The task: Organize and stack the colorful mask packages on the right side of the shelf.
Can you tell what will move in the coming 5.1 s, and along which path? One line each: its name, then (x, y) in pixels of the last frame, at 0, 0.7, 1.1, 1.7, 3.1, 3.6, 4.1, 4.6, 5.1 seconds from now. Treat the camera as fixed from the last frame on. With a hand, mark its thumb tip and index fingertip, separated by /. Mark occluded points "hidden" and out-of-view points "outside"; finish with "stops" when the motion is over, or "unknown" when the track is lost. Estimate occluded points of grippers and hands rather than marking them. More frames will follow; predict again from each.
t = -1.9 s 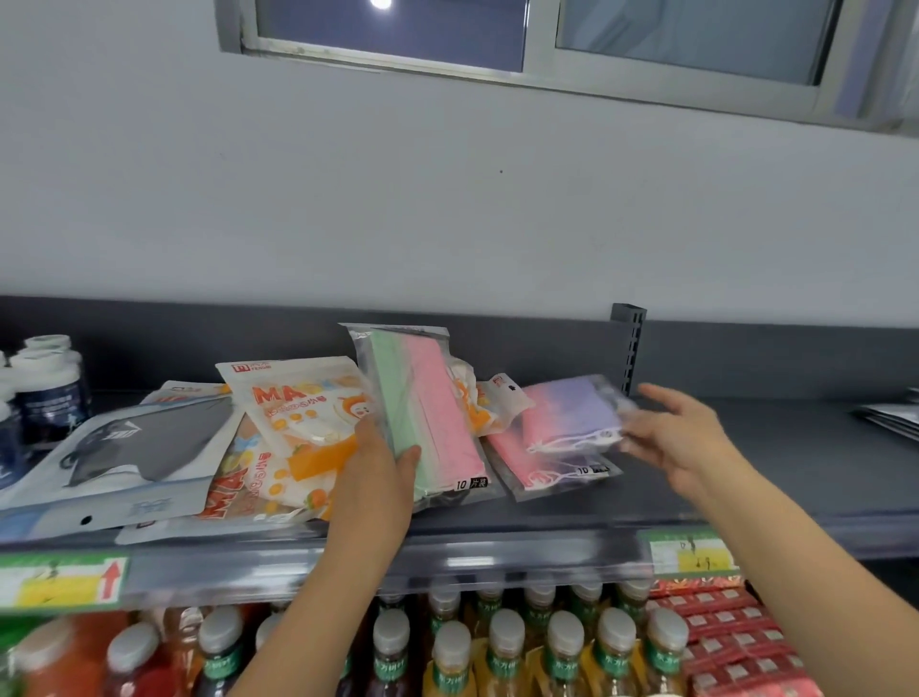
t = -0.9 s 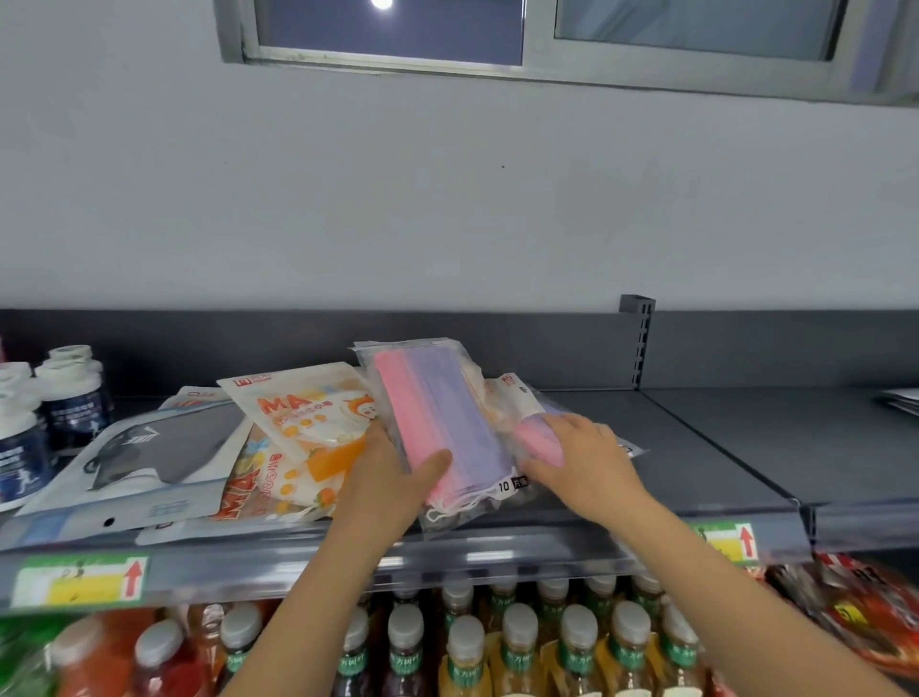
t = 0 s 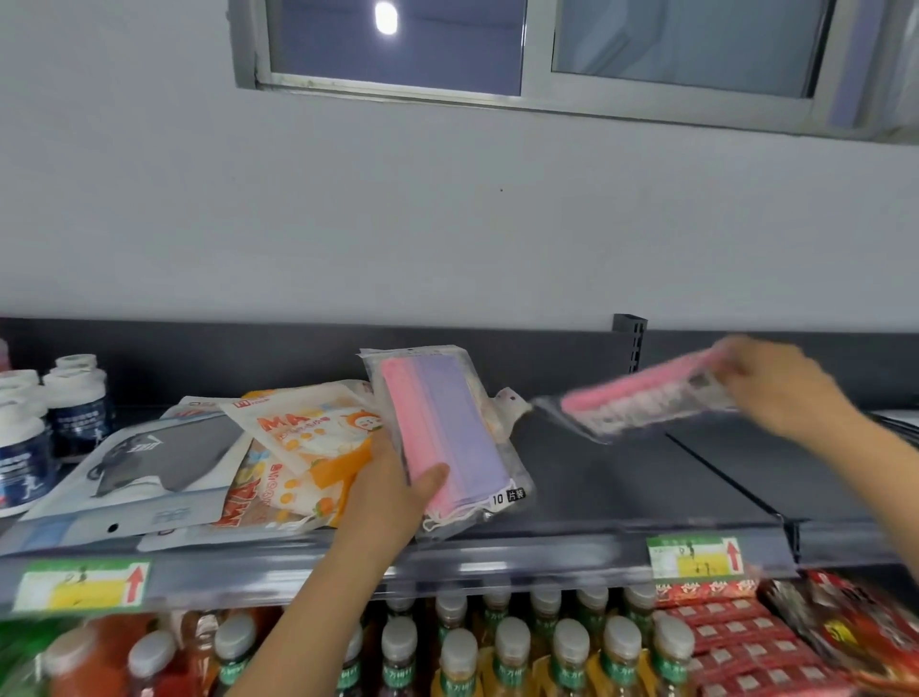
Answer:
pink and purple mask package: (445, 431) (418, 424) (469, 386) (465, 388) (792, 363) hidden hidden hidden hidden
pink and purple mask package: (639, 392) (488, 428) (547, 409) (549, 401) (826, 380) outside outside (880, 421) (898, 423)
left hand: (441, 461)/(397, 427) (459, 438)/(402, 427) (495, 463)/(445, 386) (508, 452)/(444, 370) (870, 455)/(781, 361) outside outside (914, 423)/(899, 446) outside/(879, 432)
right hand: (706, 362)/(711, 369) (474, 508)/(455, 476) (527, 453)/(562, 403) (556, 448)/(574, 391) (886, 446)/outside outside outside outside/(910, 414) outside

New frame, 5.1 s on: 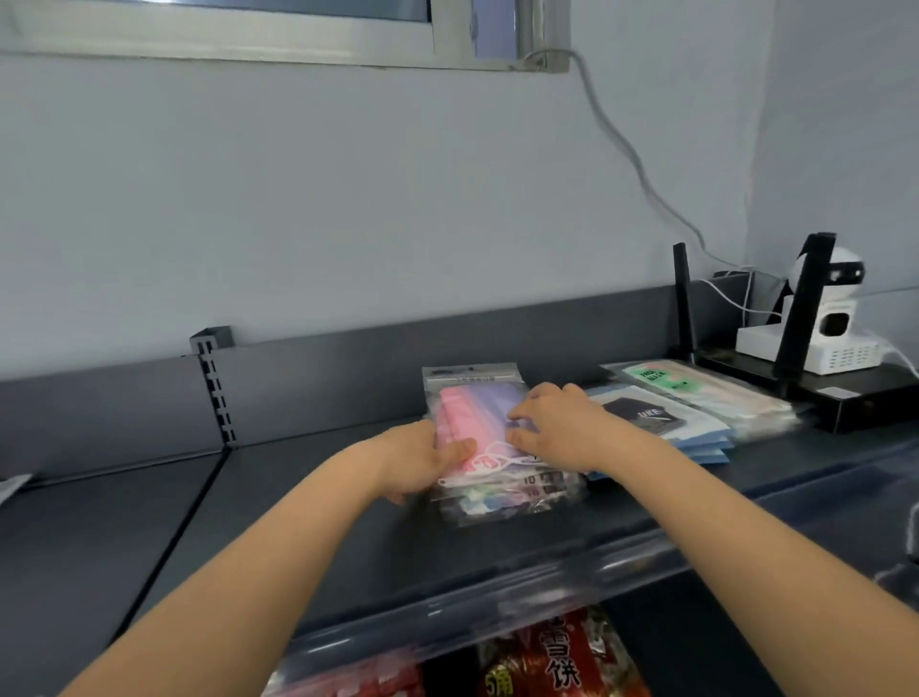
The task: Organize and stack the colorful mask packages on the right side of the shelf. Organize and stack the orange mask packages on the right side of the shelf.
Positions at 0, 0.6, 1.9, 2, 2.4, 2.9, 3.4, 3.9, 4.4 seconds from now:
pink and purple mask package: (485, 428) (515, 442) hidden hidden hidden hidden hidden hidden hidden
left hand: (475, 440)/(451, 448) (340, 584)/(298, 560) unknown
right hand: (508, 429)/(511, 427) (530, 448)/(522, 443) outside outside outside outside outside outside outside

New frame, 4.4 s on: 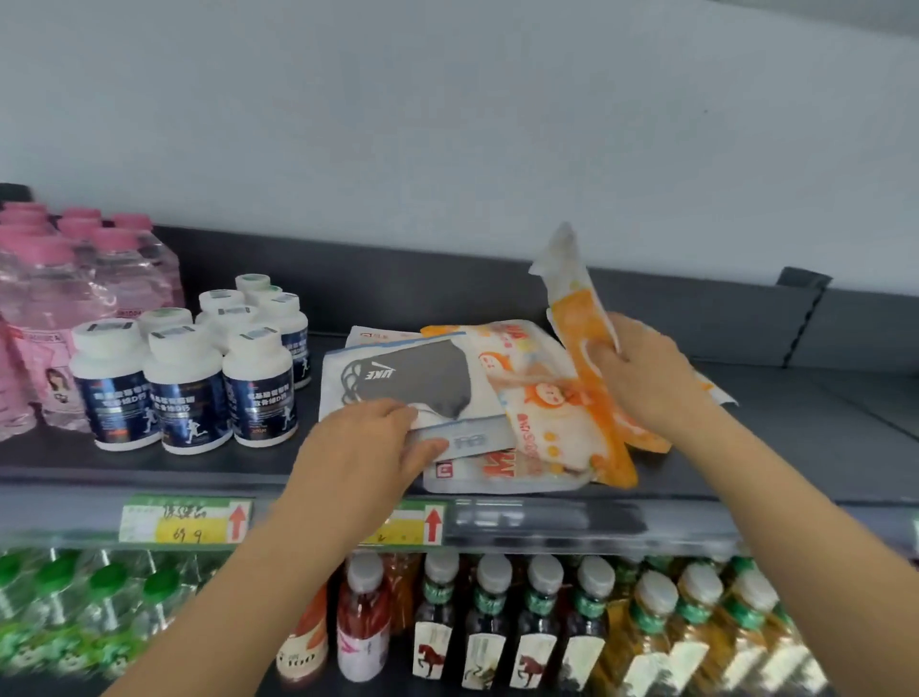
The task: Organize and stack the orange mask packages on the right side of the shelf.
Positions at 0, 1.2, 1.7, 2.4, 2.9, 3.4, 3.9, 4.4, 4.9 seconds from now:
orange and white mask package: (586, 352) (466, 325) (464, 294) (353, 184) (419, 201) (541, 243) (751, 272) outside outside
orange and white mask package: (538, 438) (556, 413) (650, 260) (433, 288) (483, 309) (639, 357) (899, 363) outside outside
orange and white mask package: (626, 360) (626, 360) (626, 360) (626, 360) (656, 362) (709, 372) (789, 402) outside outside
left hand: (453, 424)/(423, 406) (434, 389)/(430, 365) (467, 368)/(421, 298) (439, 321)/(377, 291) (474, 342)/(412, 305) (577, 372)/(534, 334) (786, 416)/(769, 369) outside outside
right hand: (589, 329)/(572, 321) (571, 441)/(599, 372) (669, 314)/(726, 269) (606, 445)/(615, 411) (732, 328)/(726, 341) (862, 273)/(852, 298) (875, 407)/(797, 391) outside outside

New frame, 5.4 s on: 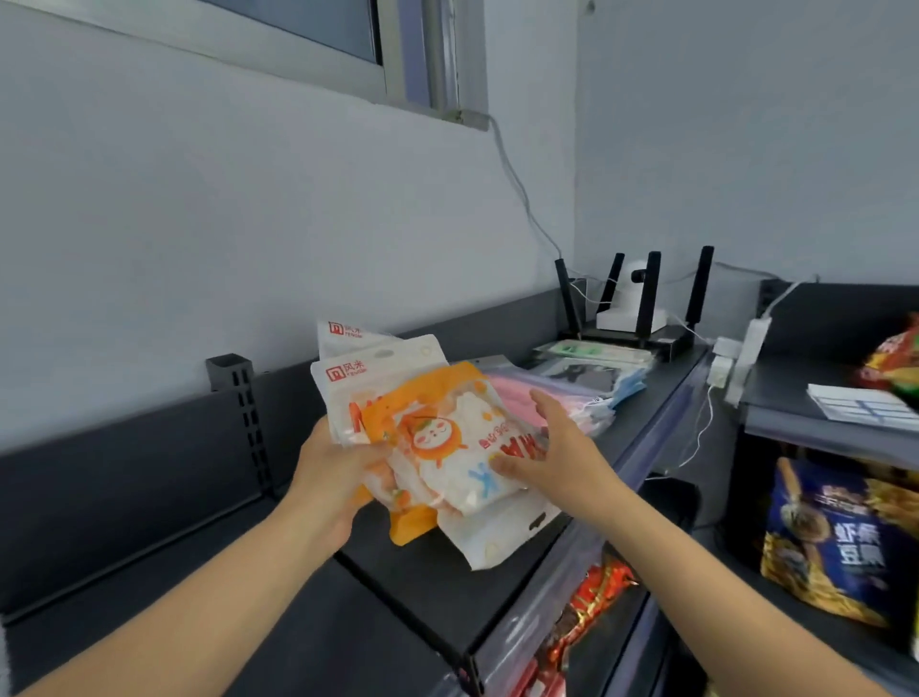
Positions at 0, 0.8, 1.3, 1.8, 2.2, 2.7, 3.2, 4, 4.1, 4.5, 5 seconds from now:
orange and white mask package: (352, 342) (329, 390) (316, 417) (355, 417) stops
orange and white mask package: (376, 385) (370, 356) (351, 457) (438, 510) (377, 454) stops
orange and white mask package: (462, 460) (396, 434) (398, 451) (420, 445) (423, 442) (416, 378) (419, 453) (431, 448) (434, 449) (434, 429) (434, 429)
left hand: (394, 450)/(400, 408) (386, 405)/(385, 418) (397, 444)/(394, 451) (404, 436)/(403, 458) (431, 445)/(411, 482) (519, 277)/(526, 270) (511, 496)/(473, 429) (493, 509)/(478, 459) (483, 513)/(464, 468) (197, 662)/(164, 603) outside
right hand: (485, 456)/(525, 382) (455, 461)/(458, 406) (463, 442)/(460, 392) (470, 444)/(450, 406) (475, 464)/(448, 425) (501, 369)/(488, 283) (486, 409)/(474, 354) (495, 469)/(462, 423) (488, 469)/(457, 428) (362, 568)/(310, 519) outside

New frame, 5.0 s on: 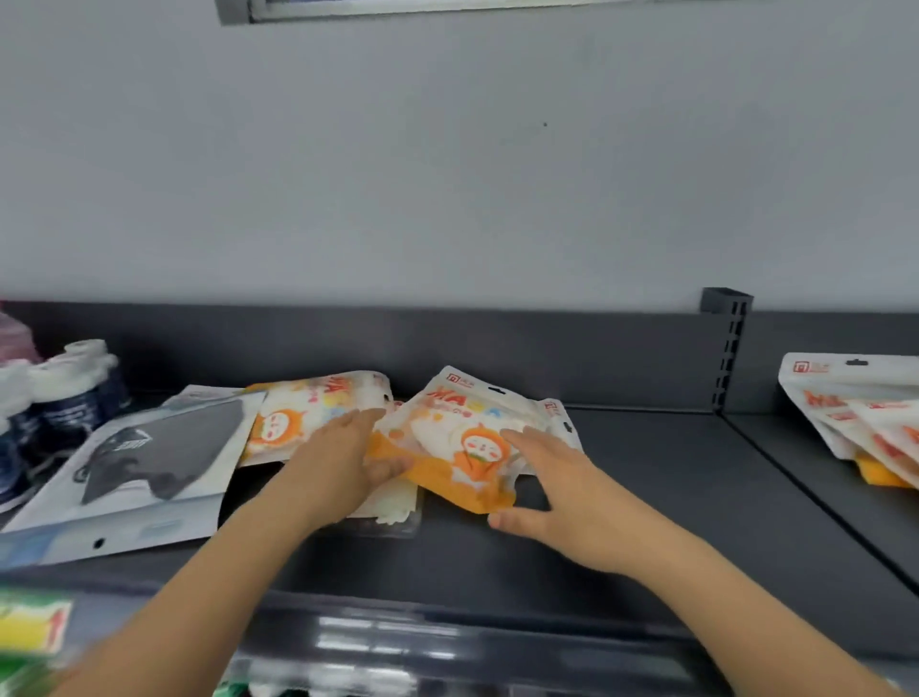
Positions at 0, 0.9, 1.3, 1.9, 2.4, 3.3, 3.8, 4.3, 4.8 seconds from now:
orange and white mask package: (459, 438) (575, 396) (638, 338) (601, 379) (584, 354) outside outside outside outside
orange and white mask package: (424, 466) (352, 450) (422, 472) (456, 485) (514, 361) outside outside outside outside
left hand: (414, 456)/(388, 401) (316, 423)/(327, 409) (474, 504)/(467, 497) (430, 442)/(408, 426) (586, 442)/(585, 379) outside outside outside (677, 519)/(646, 466)
right hand: (481, 515)/(492, 417) (572, 426)/(573, 431) (657, 386)/(643, 400) (640, 421)/(640, 420) (637, 465)/(589, 372) outside outside outside (864, 557)/(842, 461)

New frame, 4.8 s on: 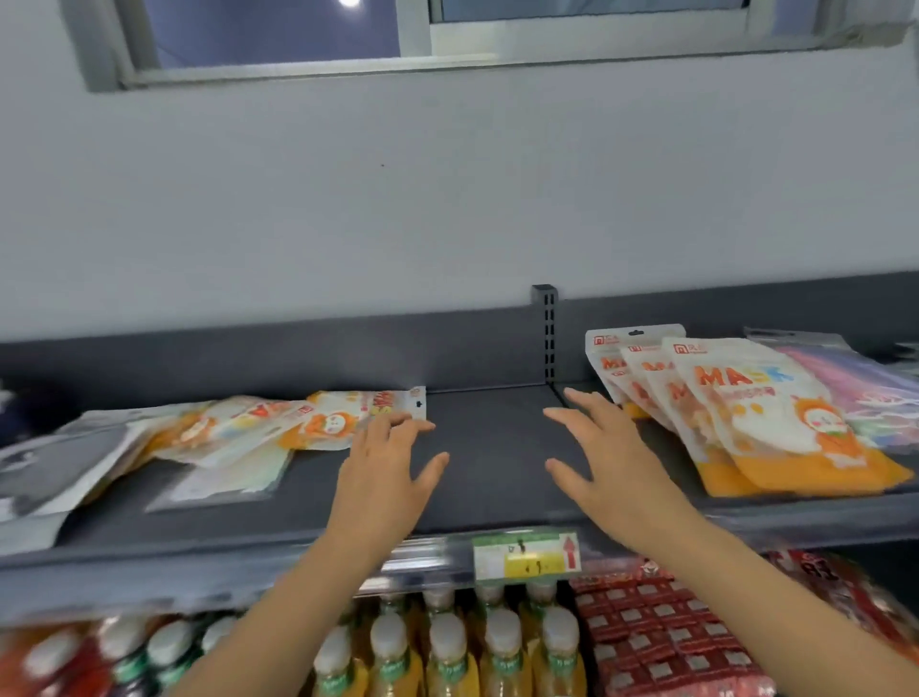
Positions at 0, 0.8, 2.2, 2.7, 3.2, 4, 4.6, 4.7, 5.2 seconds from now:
orange and white mask package: (230, 428) (229, 428) (118, 396) (269, 432) (478, 479) outside outside outside (868, 352)
orange and white mask package: (352, 417) (352, 417) (360, 410) (287, 391) (586, 546) outside outside outside outside
left hand: (445, 450)/(432, 418) (143, 474)/(169, 447) (59, 394)/(58, 386) (208, 412)/(238, 404) (503, 532)/(505, 505) outside outside outside outside
right hand: (542, 452)/(540, 394) (199, 467)/(213, 420) (315, 428)/(319, 409) (286, 435)/(226, 414) (601, 650)/(522, 598) outside outside outside outside

